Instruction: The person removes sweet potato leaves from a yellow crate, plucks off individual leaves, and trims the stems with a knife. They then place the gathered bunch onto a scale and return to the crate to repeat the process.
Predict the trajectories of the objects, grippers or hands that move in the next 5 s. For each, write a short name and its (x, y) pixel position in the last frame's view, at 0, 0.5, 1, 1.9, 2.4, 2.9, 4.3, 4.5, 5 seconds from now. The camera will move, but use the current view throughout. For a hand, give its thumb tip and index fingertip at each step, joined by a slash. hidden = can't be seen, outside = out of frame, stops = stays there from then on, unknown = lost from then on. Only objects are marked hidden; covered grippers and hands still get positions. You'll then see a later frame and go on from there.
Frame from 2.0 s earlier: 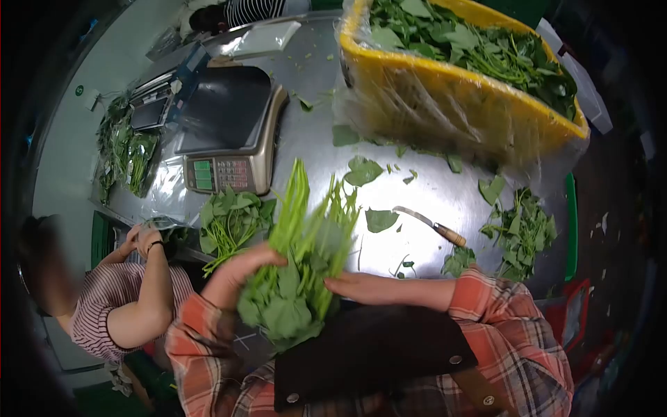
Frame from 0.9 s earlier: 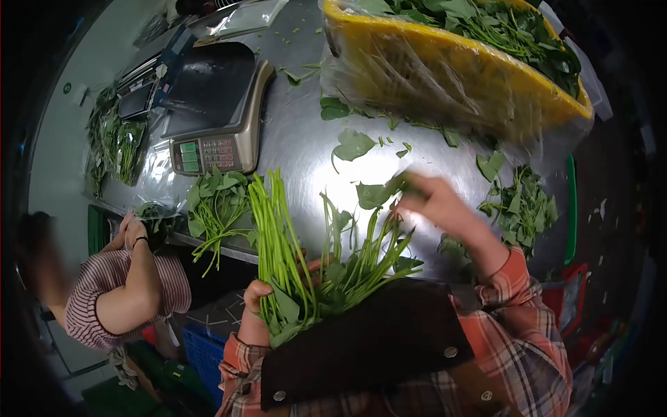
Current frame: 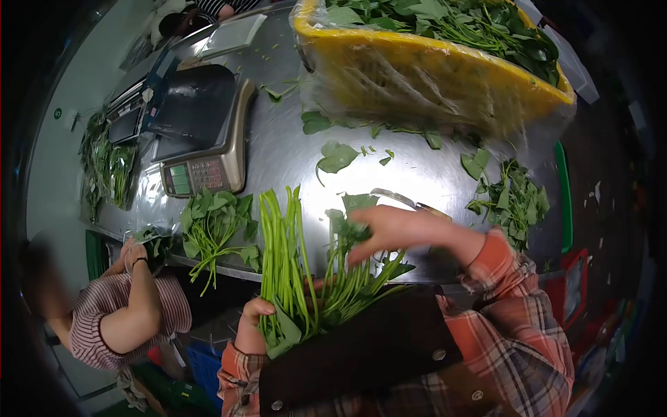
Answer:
large bunch of sweet potato leaves: (304, 284) (297, 299) (289, 302) (294, 293) (310, 289) (304, 293) (283, 297) (277, 312) (274, 312)
handful of loose green leaves: (350, 229) (392, 212) (396, 178) (364, 261) (369, 241) (404, 172) (332, 193) (287, 288) (279, 296)
left hand: (268, 308)/(306, 274) (242, 314)/(270, 277) (236, 314)/(260, 281) (241, 311)/(278, 279) (269, 313)/(308, 285) (260, 328)/(296, 282) (273, 317)/(288, 301) (258, 310)/(284, 300) (246, 302)/(276, 286)
right hand: (358, 241)/(354, 221) (384, 224)/(387, 217) (389, 182)/(384, 191) (368, 271)/(346, 268) (368, 256)/(365, 261) (408, 170)/(410, 180) (315, 224)/(317, 220) (295, 296)/(272, 282) (285, 295)/(267, 284)

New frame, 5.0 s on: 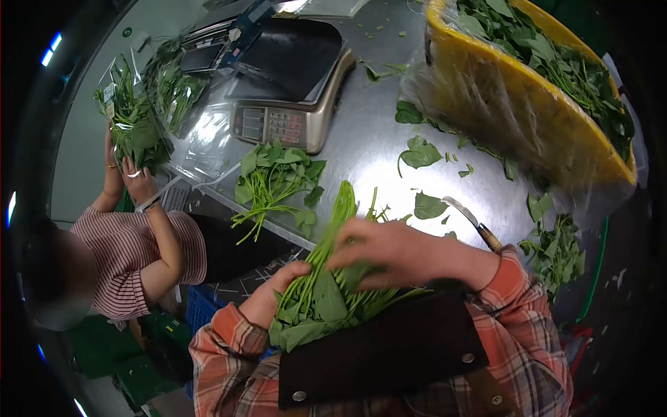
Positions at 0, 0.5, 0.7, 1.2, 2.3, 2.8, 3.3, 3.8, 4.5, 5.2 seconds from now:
large bunch of sweet potato leaves: (328, 287) (350, 282) (352, 280) (360, 282) (357, 274) (344, 283) (344, 285) (360, 252) (371, 206) (367, 176)
handful of loose green leaves: (356, 273) (458, 130) (477, 124) (418, 187) (417, 234) (478, 180) stops
left hand: (304, 268)/(337, 260) (318, 300)/(346, 276) (316, 301)/(352, 267) (301, 303)/(350, 278) (311, 304)/(344, 281) (290, 308)/(323, 285) (300, 303)/(330, 277) (344, 272)/(363, 250) (343, 238)/(375, 242) (369, 251)/(391, 248)
right hand: (362, 274)/(349, 258) (456, 123)/(461, 139) (469, 149)/(469, 156) (412, 190)/(410, 193) (420, 226)/(422, 218) (483, 173)/(485, 160) (413, 271)/(400, 248) (384, 180)/(363, 164) (381, 283)/(362, 261) (484, 246)/(483, 249)

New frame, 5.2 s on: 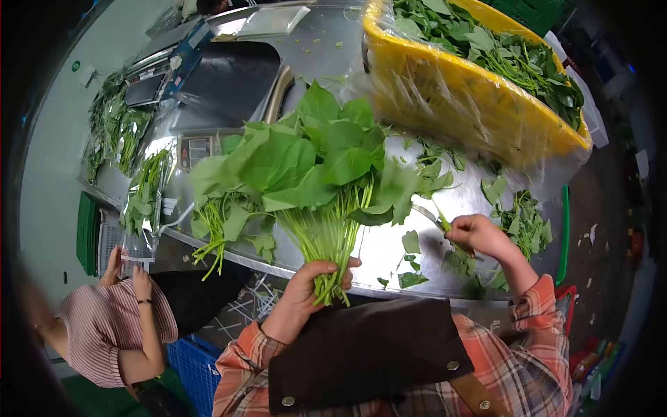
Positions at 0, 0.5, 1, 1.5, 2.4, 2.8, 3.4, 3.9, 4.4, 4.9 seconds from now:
large bunch of sweet potato leaves: (318, 193) (335, 225) (336, 224) (335, 224) (316, 195) (354, 200) (347, 216) (356, 226) (344, 186) (197, 43)
left hand: (332, 266)/(354, 258) (331, 270)/(358, 263) (326, 267)/(354, 266) (327, 267)/(348, 271) (327, 263)/(333, 254) (323, 263)/(310, 229) (358, 281)/(353, 266) (365, 293)/(369, 288) (354, 280)/(357, 274) (212, 252)/(202, 240)
right hand: (446, 238)/(445, 241) (353, 257)/(367, 251) (341, 263)/(349, 255) (338, 298)/(336, 293) (385, 239)/(393, 229) (338, 232)/(323, 231) (343, 261)/(333, 257) (374, 280)/(348, 280) (340, 244)/(332, 238) (214, 82)/(228, 61)

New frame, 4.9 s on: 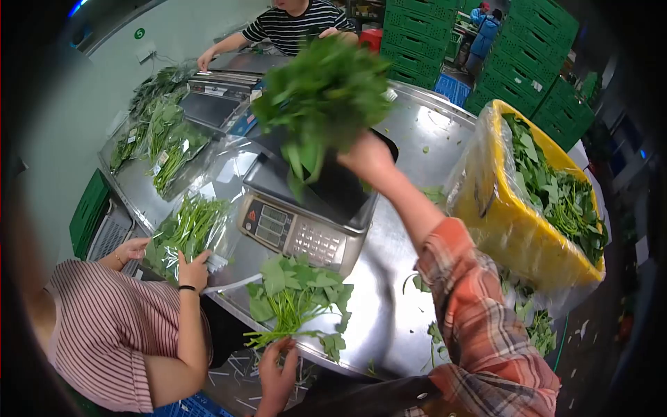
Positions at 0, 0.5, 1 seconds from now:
large bunch of sweet potato leaves: (323, 104) (316, 152) (316, 152)
small bunch of sweet potato leaves: (295, 300) (296, 297) (323, 310)
left hand: (300, 354)/(285, 337) (283, 341)/(269, 327) (343, 361)/(345, 364)
right hand: (337, 167)/(354, 146) (347, 279)/(346, 270) (336, 353)/(334, 360)

